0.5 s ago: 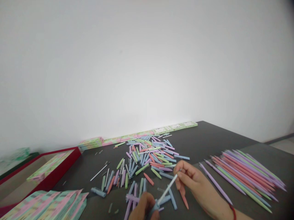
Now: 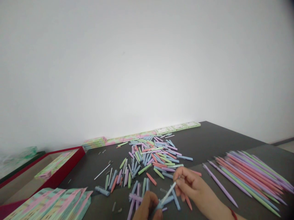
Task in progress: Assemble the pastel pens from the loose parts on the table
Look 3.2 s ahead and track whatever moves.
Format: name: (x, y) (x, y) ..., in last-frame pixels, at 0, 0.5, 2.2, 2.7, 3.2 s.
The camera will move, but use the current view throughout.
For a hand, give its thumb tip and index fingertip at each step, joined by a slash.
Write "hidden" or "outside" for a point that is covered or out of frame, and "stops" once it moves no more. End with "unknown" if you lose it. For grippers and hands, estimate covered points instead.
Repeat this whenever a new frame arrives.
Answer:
white pen refill: (168, 193) (166, 207) hidden hidden hidden
blue tapered pen front section: (176, 200) hidden (171, 193) (172, 181) (168, 200)
right hand: (172, 181)/(174, 184) (165, 194)/(169, 199) (176, 196)/(175, 194) (172, 182)/(174, 183) (165, 205)/(167, 202)

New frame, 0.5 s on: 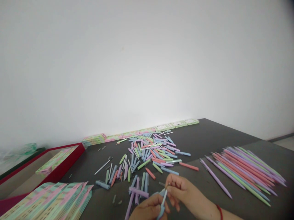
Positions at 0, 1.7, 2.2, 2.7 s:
blue tapered pen front section: hidden (169, 186) (170, 175) (165, 193)
right hand: (163, 187)/(167, 191) (174, 189)/(173, 188) (170, 175)/(172, 177) (163, 197)/(164, 194)

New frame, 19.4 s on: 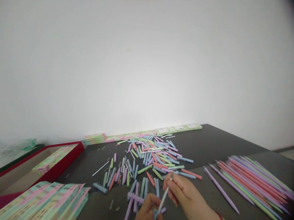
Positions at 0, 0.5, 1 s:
blue pen barrel: hidden (157, 217) outside
white pen refill: (164, 198) (160, 199) (157, 201)
right hand: (167, 178)/(166, 191) (156, 196)/(156, 210) (153, 196)/(154, 206)

